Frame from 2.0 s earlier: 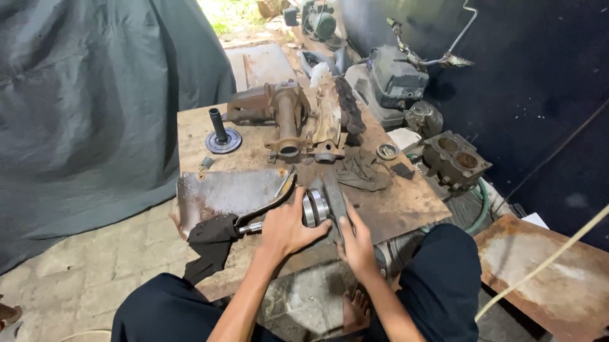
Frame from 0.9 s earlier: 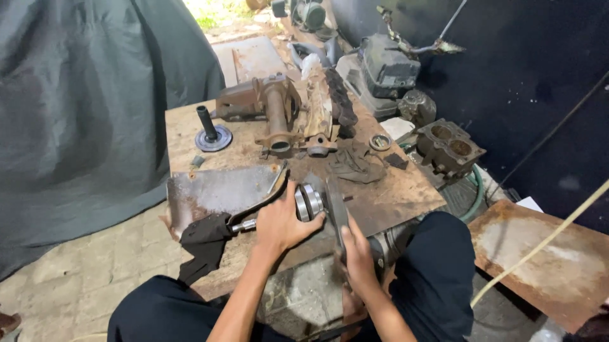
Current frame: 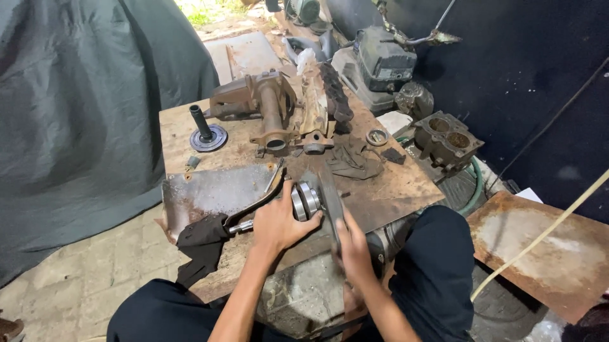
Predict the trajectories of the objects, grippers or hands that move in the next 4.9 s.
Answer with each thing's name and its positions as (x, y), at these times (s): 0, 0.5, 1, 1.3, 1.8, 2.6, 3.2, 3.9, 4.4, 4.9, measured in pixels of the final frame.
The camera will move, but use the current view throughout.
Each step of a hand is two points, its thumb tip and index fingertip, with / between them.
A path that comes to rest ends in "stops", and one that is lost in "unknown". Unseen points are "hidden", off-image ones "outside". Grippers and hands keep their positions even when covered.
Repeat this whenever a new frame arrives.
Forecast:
wire brush: (332, 201) (334, 213) (334, 223) (330, 202) (329, 208) (326, 198) (330, 210) (329, 209) (329, 206) (329, 201)
right hand: (340, 224)/(339, 207) (338, 234)/(340, 213) (339, 238)/(341, 219) (334, 223)/(335, 203) (332, 228)/(333, 206) (331, 217)/(333, 195) (335, 229)/(334, 208) (335, 233)/(335, 212) (335, 222)/(336, 202) (335, 219)/(334, 199)

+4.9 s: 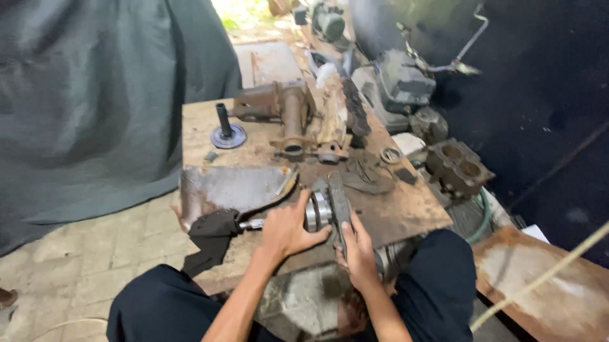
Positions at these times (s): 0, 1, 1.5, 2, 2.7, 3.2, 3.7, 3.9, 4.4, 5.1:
steel crankshaft: (313, 212) (313, 212) (313, 211) (313, 213) (311, 211) (313, 212) (313, 213) (310, 212) (310, 212) (310, 226)
wire brush: (341, 207) (341, 208) (340, 207) (343, 214) (343, 227) (342, 213) (341, 211) (344, 217) (343, 229) (362, 267)
left hand: (330, 226)/(304, 191) (330, 226)/(304, 190) (331, 226)/(304, 193) (331, 226)/(305, 192) (330, 226)/(304, 190) (331, 225)/(303, 189) (330, 228)/(305, 193) (331, 226)/(301, 192) (331, 228)/(303, 188) (325, 251)/(303, 201)
right hand: (346, 225)/(346, 206) (349, 226)/(349, 212) (344, 229)/(347, 208) (348, 232)/(348, 213) (349, 244)/(349, 226) (347, 235)/(349, 219) (348, 227)/(348, 212) (350, 238)/(346, 222) (350, 245)/(346, 229) (372, 285)/(370, 269)

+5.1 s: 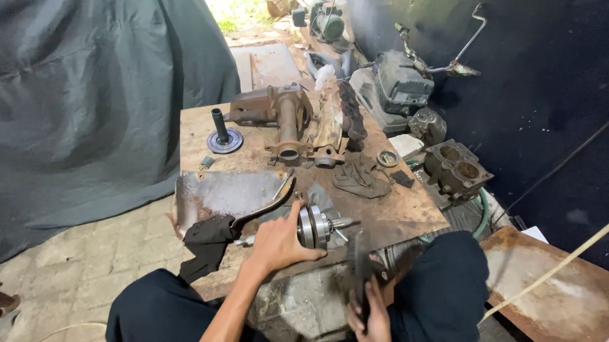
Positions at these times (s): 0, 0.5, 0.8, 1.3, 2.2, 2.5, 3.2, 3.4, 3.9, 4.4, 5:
wire brush: (361, 269) (359, 266) (360, 263) (389, 210) (370, 200) (348, 234) (347, 229) (346, 232) (346, 231) (344, 222) (346, 207)
left hand: (323, 254)/(302, 203) (322, 260)/(305, 207) (324, 257)/(307, 205) (329, 251)/(301, 198) (332, 240)/(298, 196) stops
right hand: (371, 287)/(369, 271) (367, 286)/(364, 269) (369, 283)/(362, 265) (393, 238)/(398, 208) (384, 210)/(374, 201) (358, 253)/(355, 227) (353, 245)/(353, 220) (355, 255)/(354, 230) (355, 243)/(353, 220) (353, 239)/(350, 217) (351, 231)/(351, 209)

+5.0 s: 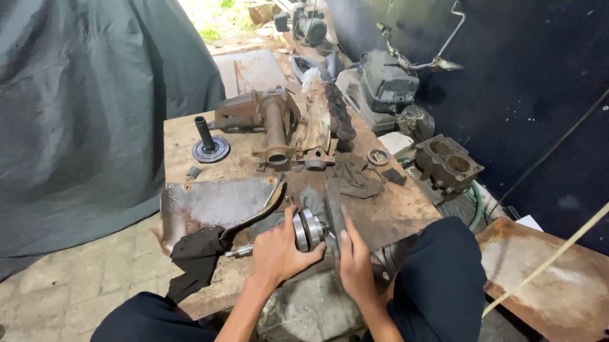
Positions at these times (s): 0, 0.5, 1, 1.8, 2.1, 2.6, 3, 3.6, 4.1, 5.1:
wire brush: (336, 212) (337, 228) (346, 243) (333, 217) (345, 245) (341, 239) (348, 249) (343, 226) (344, 223) (340, 217)
right hand: (342, 236)/(341, 213) (345, 249)/(343, 224) (351, 260)/(351, 238) (337, 224)/(337, 204) (350, 260)/(349, 238) (346, 258)/(347, 235) (353, 266)/(355, 242) (350, 245)/(351, 221) (349, 241)/(349, 216) (344, 236)/(344, 211)

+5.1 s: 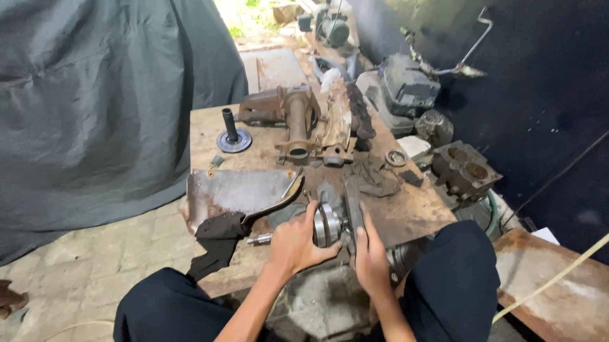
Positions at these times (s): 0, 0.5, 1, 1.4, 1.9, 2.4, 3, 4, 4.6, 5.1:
wire brush: (356, 214) (395, 260) (376, 260) (381, 255) (409, 186) (383, 185) stops
brown-grey rag: (374, 178) (374, 178) (374, 178) (374, 178) (374, 178) (374, 178) (374, 178) (375, 209) (366, 205) (364, 205)
right hand: (359, 232)/(360, 208) (398, 270)/(404, 244) (365, 279)/(380, 251) (364, 279)/(381, 251) (385, 205)/(374, 173) (377, 206)/(370, 179) (390, 184)/(393, 169) (363, 216)/(359, 213) (344, 215)/(348, 223) (348, 193)/(357, 202)

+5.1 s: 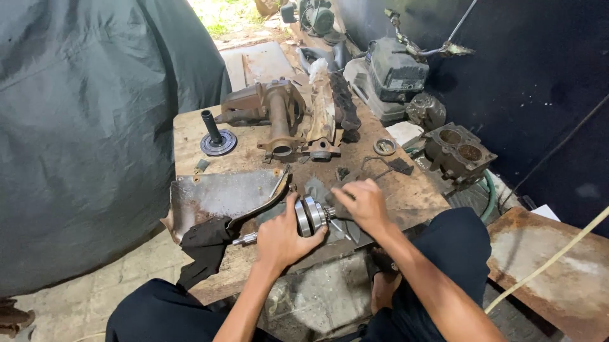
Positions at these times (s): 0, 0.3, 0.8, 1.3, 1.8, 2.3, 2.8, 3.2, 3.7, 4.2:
brown-grey rag: (351, 201) (362, 187) (341, 212) (344, 212) (377, 193) (339, 214) (341, 211) (364, 194) (342, 216) (354, 218)
right hand: (334, 190)/(344, 199) (366, 171)/(358, 179) (332, 218)/(337, 214) (335, 219)/(333, 209) (397, 174)/(391, 174) (334, 219)/(330, 210) (332, 207)/(324, 206) (379, 175)/(379, 162) (335, 221)/(334, 213) (354, 221)/(355, 213)

